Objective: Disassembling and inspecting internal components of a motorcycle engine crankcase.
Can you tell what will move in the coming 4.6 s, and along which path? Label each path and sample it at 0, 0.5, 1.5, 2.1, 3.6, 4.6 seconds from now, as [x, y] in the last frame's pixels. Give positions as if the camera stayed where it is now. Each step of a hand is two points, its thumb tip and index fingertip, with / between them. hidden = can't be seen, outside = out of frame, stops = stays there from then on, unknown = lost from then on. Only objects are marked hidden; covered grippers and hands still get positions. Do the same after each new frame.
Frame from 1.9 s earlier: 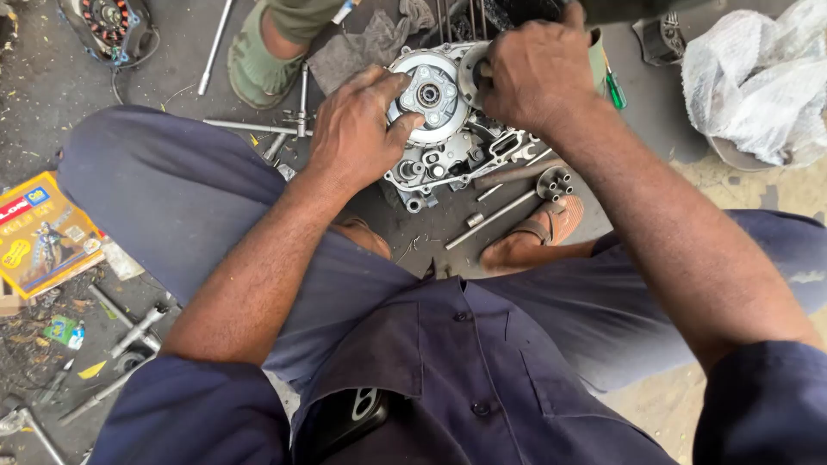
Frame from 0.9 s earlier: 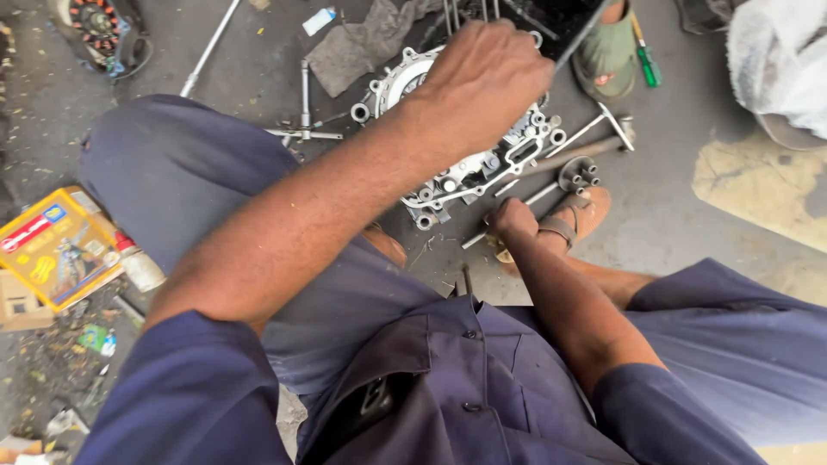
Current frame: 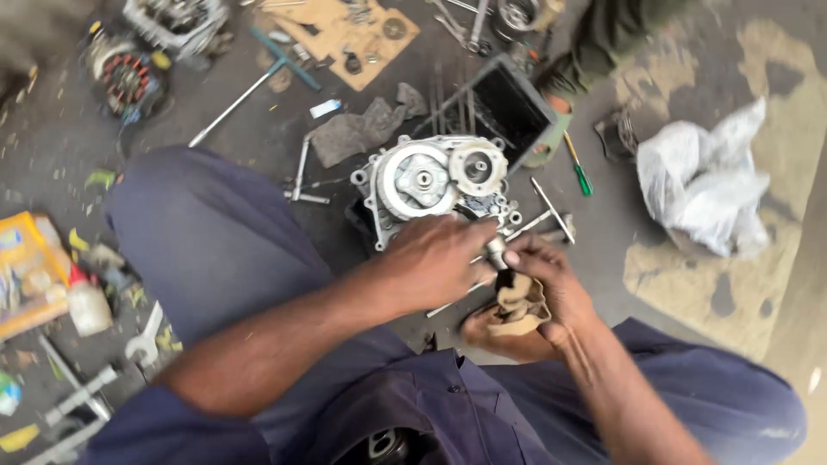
motorcycle engine crankcase: [433, 191] [420, 227] [430, 243] [426, 232] [437, 217] [437, 217]
sliding T-handle wrench: [297, 194] [297, 194] [297, 194] [297, 194] [297, 194] [258, 106]
crumpled tan rag: [519, 305] [532, 225] hidden hidden [527, 227] [622, 220]
short steel socket: [496, 252] [501, 187] [474, 197] [464, 192] [482, 188] [482, 188]
left hand: [490, 274]/[482, 254] [420, 184]/[429, 168] [477, 224]/[482, 143] [463, 207]/[477, 130] [247, 57]/[226, 56] [252, 124]/[252, 107]
right hand: [505, 262]/[502, 255] [497, 198]/[502, 180] [484, 200]/[511, 195] [469, 204]/[492, 182] [536, 180]/[551, 172] [661, 177]/[640, 178]

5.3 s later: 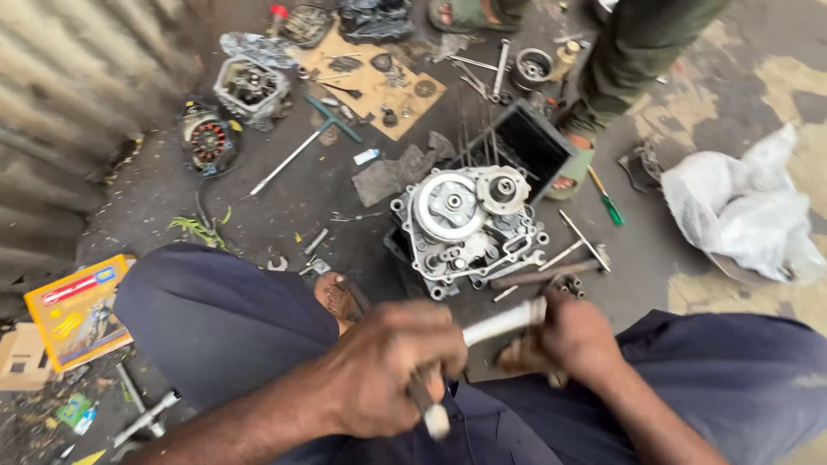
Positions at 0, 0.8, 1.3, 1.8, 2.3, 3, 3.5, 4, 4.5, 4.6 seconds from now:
motorcycle engine crankcase: [468, 222] [468, 222] [444, 257] [455, 275] [453, 272] [462, 224] [462, 224] [462, 224] [462, 224] [470, 227]
sliding T-handle wrench: [472, 336] [584, 325] [602, 222] [573, 204] [565, 216] [538, 155] [553, 167] [581, 195] [606, 286] [560, 311]
crumpled tan rag: [527, 353] [485, 362] [459, 368] stops
left hand: [434, 376]/[440, 371] [624, 392]/[568, 295] [480, 267]/[500, 192] [493, 289]/[514, 221] [488, 276]/[511, 220] [569, 280]/[580, 262] [494, 200]/[483, 194] [472, 149]/[441, 142] [479, 143]/[431, 107] [473, 136]/[436, 120]
right hand: [531, 294]/[536, 305] [564, 323]/[597, 261] [589, 270]/[534, 226] [570, 238]/[526, 236] [539, 241]/[542, 225] [501, 135]/[505, 140] [518, 160]/[509, 163] [541, 198]/[552, 188] [612, 258]/[613, 264] [566, 295]/[561, 295]

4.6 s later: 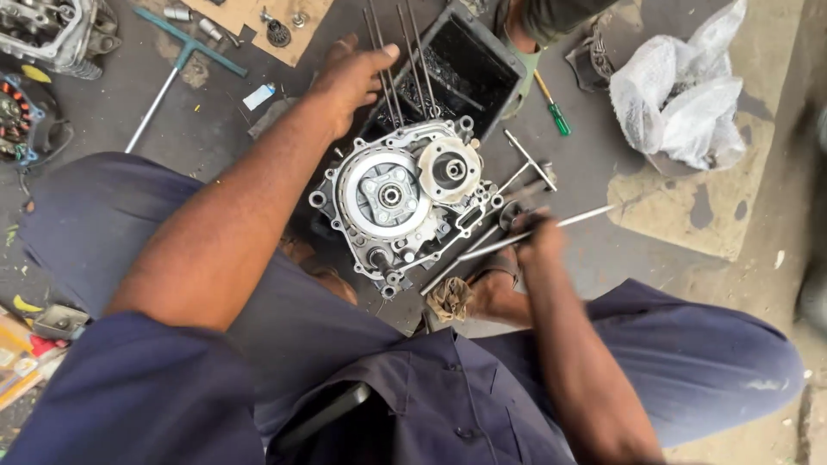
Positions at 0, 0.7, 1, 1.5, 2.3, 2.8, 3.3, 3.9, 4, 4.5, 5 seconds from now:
motorcycle engine crankcase: [403, 203] [404, 215] [414, 225] [405, 238] [381, 227] [408, 227] [460, 200] [467, 199] [459, 199] [450, 200] [459, 190]
sliding T-handle wrench: [540, 230] [487, 219] stops
short steel socket: [452, 169] [452, 169] [468, 209] [485, 267] hidden hidden hidden hidden hidden hidden hidden
left hand: [393, 59]/[347, 40] [421, 62]/[406, 81] [431, 55]/[417, 75] [432, 63]/[397, 71] [432, 95]/[397, 67] [482, 144]/[462, 114] [514, 143]/[507, 110] [488, 150]/[518, 102] [495, 137]/[528, 84] [496, 154]/[522, 118] [451, 156]/[472, 85]
right hand: [544, 211]/[539, 212] [501, 225]/[452, 230] [511, 222]/[451, 208] [510, 191]/[476, 204] [485, 180]/[464, 177] [472, 186]/[453, 191] [488, 188]/[467, 187] [497, 188]/[473, 189] [494, 187]/[469, 188] [496, 204]/[456, 211] [499, 195]/[455, 198]

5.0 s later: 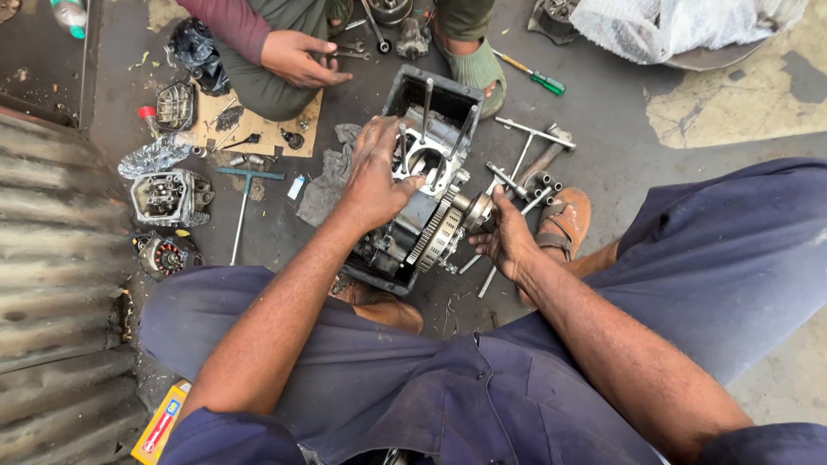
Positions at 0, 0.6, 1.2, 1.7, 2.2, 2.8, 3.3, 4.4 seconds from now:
motorcycle engine crankcase: [413, 209] [401, 202] [399, 210] [396, 224] [383, 225] [412, 204] [400, 199] [395, 204]
sliding T-handle wrench: [527, 203] [527, 203] [527, 203] [516, 213] [511, 215] [508, 222] [498, 225] [481, 235]
left hand: [418, 182]/[400, 122] [469, 242]/[477, 198] [468, 243]/[475, 196] [469, 235]/[467, 198] [474, 227]/[484, 195] [470, 212]/[470, 182] [465, 222]/[467, 194] [380, 234]/[396, 185]
right hand: [498, 186]/[468, 209] [491, 218]/[480, 220] [485, 220]/[477, 231] [528, 204]/[522, 209] [486, 223]/[505, 232] [498, 236]/[504, 229] [483, 227]/[489, 214] [473, 232]/[476, 220]

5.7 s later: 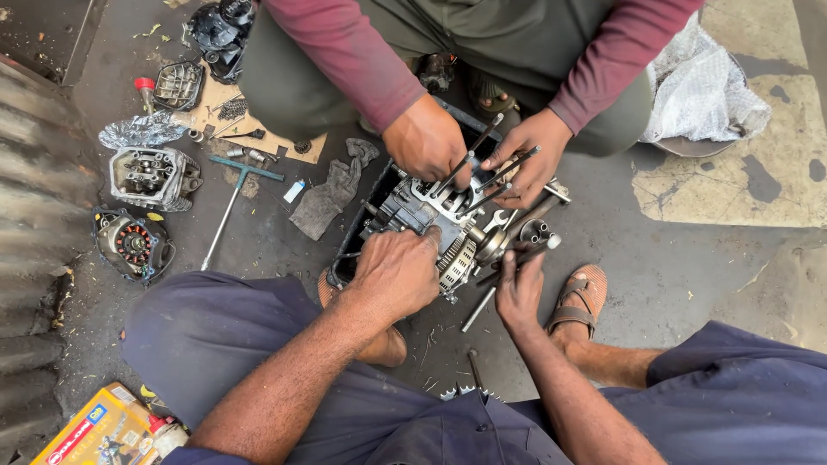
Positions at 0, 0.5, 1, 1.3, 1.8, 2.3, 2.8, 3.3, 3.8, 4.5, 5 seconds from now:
motorcycle engine crankcase: [424, 226] [424, 247] [424, 247] [424, 247] [424, 247] [424, 247] [429, 240] [420, 236] [410, 230] stops
sliding T-handle wrench: [514, 261] [515, 265] [516, 271] [521, 265] [518, 276] [515, 280] [517, 277] [514, 278] [508, 268] stops
left hand: [422, 265]/[431, 226] [494, 339]/[475, 315] [502, 295]/[504, 279] [503, 292]/[493, 298] [499, 302]/[484, 313] [482, 346]/[489, 321] [482, 293]/[507, 252] [477, 290]/[497, 254] [468, 299]/[488, 260] [465, 284]/[492, 253] [467, 281]/[489, 253]
right hand: [506, 253]/[517, 246] [514, 246]/[528, 238] [515, 255]/[522, 249] [538, 222]/[533, 229] [542, 227]/[534, 239] [526, 271]/[500, 281] [512, 287]/[483, 297] [510, 287]/[482, 299] [508, 276]/[485, 283] [489, 268]/[507, 257] [500, 277]/[488, 268]

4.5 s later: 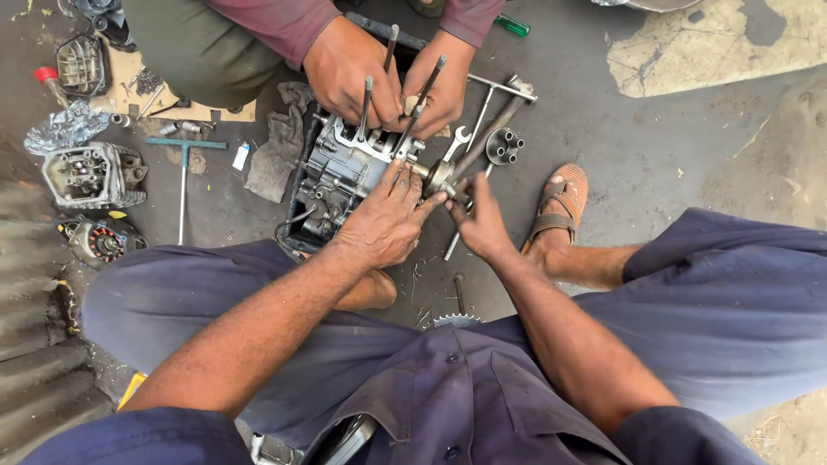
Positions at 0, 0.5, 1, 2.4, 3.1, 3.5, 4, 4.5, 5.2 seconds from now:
motorcycle engine crankcase: [359, 178] [355, 175] [356, 171] [347, 174] [344, 190] stops
sliding T-handle wrench: [465, 200] [467, 198] [462, 201] [462, 191] [459, 190] [461, 198] [458, 195] [459, 198] [450, 211]
short steel socket: [448, 191] hidden hidden hidden hidden hidden [442, 187] [444, 190] [436, 205]
left hand: [417, 228]/[439, 189] [417, 226]/[436, 190] [418, 236]/[439, 192] [420, 218]/[426, 177] [433, 244]/[432, 231] [460, 205]/[446, 195] [453, 218]/[442, 222] [455, 218]/[434, 214] [442, 215]/[442, 246]
right hand: [448, 203]/[464, 187] [462, 210]/[447, 203] [443, 206]/[436, 195] [462, 203]/[450, 194] [469, 184]/[457, 181] [472, 199]/[462, 184] [467, 209]/[464, 181] [501, 129]/[474, 150] [458, 152]/[470, 120]

